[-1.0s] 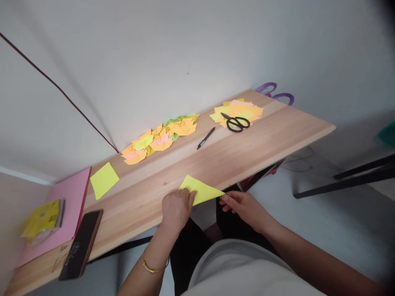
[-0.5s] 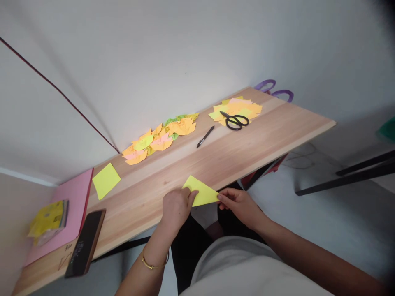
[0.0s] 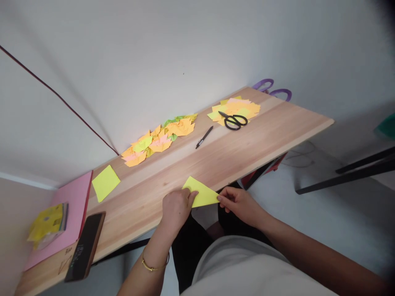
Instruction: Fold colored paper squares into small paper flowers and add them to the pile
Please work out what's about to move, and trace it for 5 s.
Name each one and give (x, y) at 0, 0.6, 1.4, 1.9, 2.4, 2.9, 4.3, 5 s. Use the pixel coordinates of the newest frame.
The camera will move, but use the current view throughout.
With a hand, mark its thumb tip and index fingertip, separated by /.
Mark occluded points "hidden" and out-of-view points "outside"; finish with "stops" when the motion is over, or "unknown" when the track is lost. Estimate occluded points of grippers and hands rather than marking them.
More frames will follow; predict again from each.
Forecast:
folded yellow paper: (200, 192) (198, 182) (195, 181) (196, 182) (196, 183) (195, 184) (212, 202) (216, 201)
left hand: (196, 192)/(187, 202) (193, 184)/(188, 188) (217, 206)/(213, 185) (217, 209)/(214, 186) (200, 219)/(198, 192) (195, 217)/(194, 194) (204, 215)/(204, 205) (189, 199)/(186, 202)
right hand: (219, 197)/(221, 204) (218, 181)/(221, 184) (223, 180)/(223, 179) (223, 195)/(213, 185) (225, 195)/(214, 185) (216, 199)/(207, 185) (210, 190)/(207, 186) (214, 195)/(214, 192)

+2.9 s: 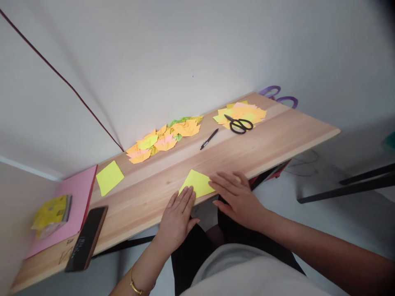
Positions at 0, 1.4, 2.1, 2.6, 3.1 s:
folded yellow paper: (198, 184) (216, 203) (220, 202) (218, 193) (220, 193)
left hand: (197, 218)/(197, 195) (207, 215)/(208, 205) (193, 198)/(190, 201) stops
right hand: (219, 200)/(211, 186) (215, 191)/(211, 187) (219, 196)/(218, 193) (223, 193)/(218, 188) (222, 188)/(219, 186)

